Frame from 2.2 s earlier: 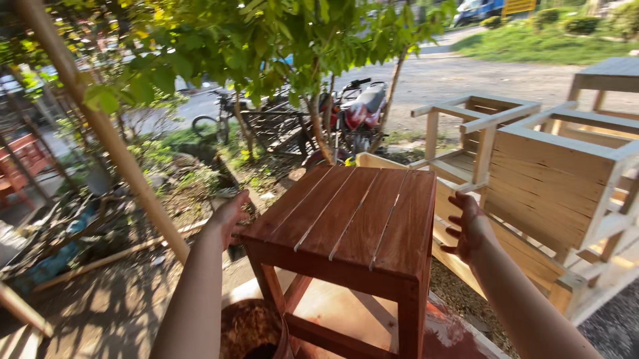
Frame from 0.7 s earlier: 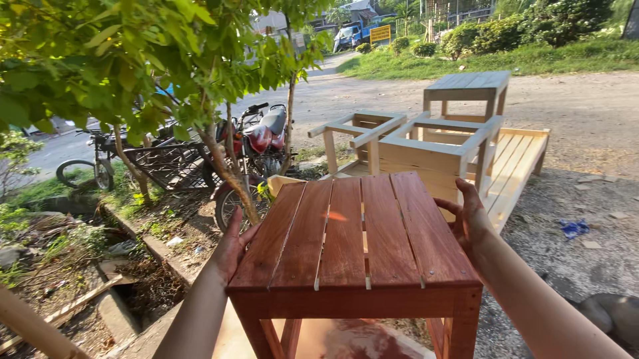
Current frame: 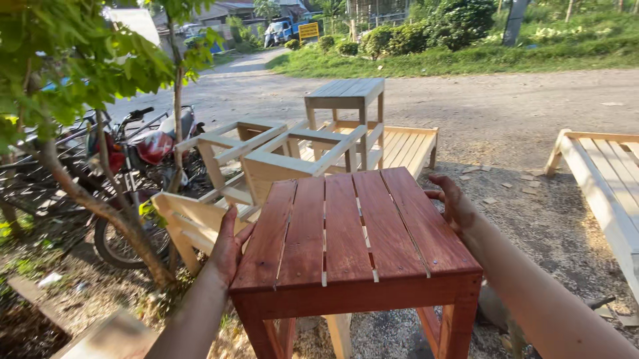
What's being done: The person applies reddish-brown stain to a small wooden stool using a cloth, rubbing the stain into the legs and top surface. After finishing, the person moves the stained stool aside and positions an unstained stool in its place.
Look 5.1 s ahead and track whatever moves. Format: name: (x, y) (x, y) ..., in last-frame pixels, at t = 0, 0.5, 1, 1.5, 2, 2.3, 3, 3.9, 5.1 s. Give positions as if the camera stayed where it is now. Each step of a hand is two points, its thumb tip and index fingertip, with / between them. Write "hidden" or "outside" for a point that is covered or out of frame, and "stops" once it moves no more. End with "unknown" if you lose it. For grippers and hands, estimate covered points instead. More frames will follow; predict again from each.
reddish-brown stained wooden stool: (351, 244) (430, 216) (446, 177) (448, 157) (437, 140) (429, 133) (394, 131) (373, 139) (380, 114)
left hand: (230, 208)/(270, 222) (337, 164)/(360, 183) (375, 140)/(386, 158) (390, 126)/(388, 133) (389, 118)/(392, 131) (385, 115)/(386, 127) (362, 127)/(362, 136) (356, 144)/(353, 146) (354, 131)/(355, 134)
right hand: (432, 174)/(424, 186) (525, 160)/(511, 184) (519, 129)/(505, 151) (504, 115)/(498, 133) (480, 101)/(475, 118) (462, 97)/(458, 114) (413, 104)/(408, 118) (377, 119)/(374, 132) (353, 106)/(342, 116)

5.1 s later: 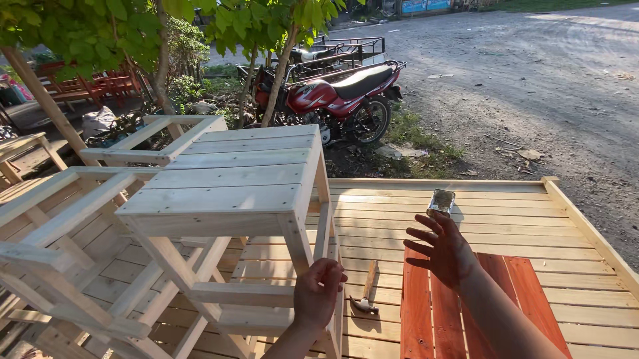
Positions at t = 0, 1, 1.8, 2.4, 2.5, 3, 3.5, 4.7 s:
pale unstained wooden stool: (238, 184) (262, 193) (236, 233) outside outside outside outside outside
left hand: (339, 267)/(342, 273) (196, 167)/(212, 167) (118, 251)/(140, 248) outside outside outside outside outside
right hand: (439, 216)/(416, 216) (344, 161)/(337, 167) (310, 170)/(303, 182) (111, 255)/(104, 275) (69, 269)/(61, 289) outside outside outside

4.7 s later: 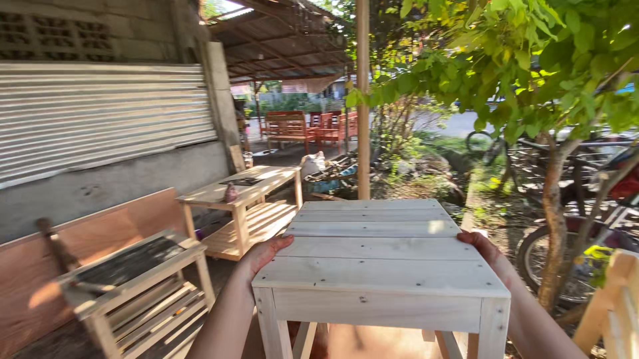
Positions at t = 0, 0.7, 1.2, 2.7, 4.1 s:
pale unstained wooden stool: (377, 257) (433, 283) (438, 289) (446, 315) (446, 315)
left hand: (293, 236)/(304, 241) (371, 237)/(383, 238) (373, 239)/(386, 238) (329, 275)/(334, 264) (313, 287)/(323, 281)
right hand: (463, 236)/(447, 241) (549, 300)/(545, 283) (579, 322)/(578, 312) (320, 345)/(328, 331) (326, 335)/(334, 328)

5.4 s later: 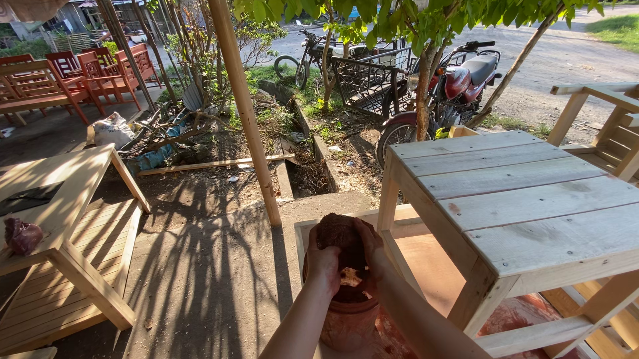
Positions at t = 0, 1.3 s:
stain-soaked cloth: (341, 237) (346, 261)
left hand: (340, 249)/(323, 223) (337, 241)/(339, 253)
right hand: (355, 227)/(348, 228) (351, 242)/(348, 247)

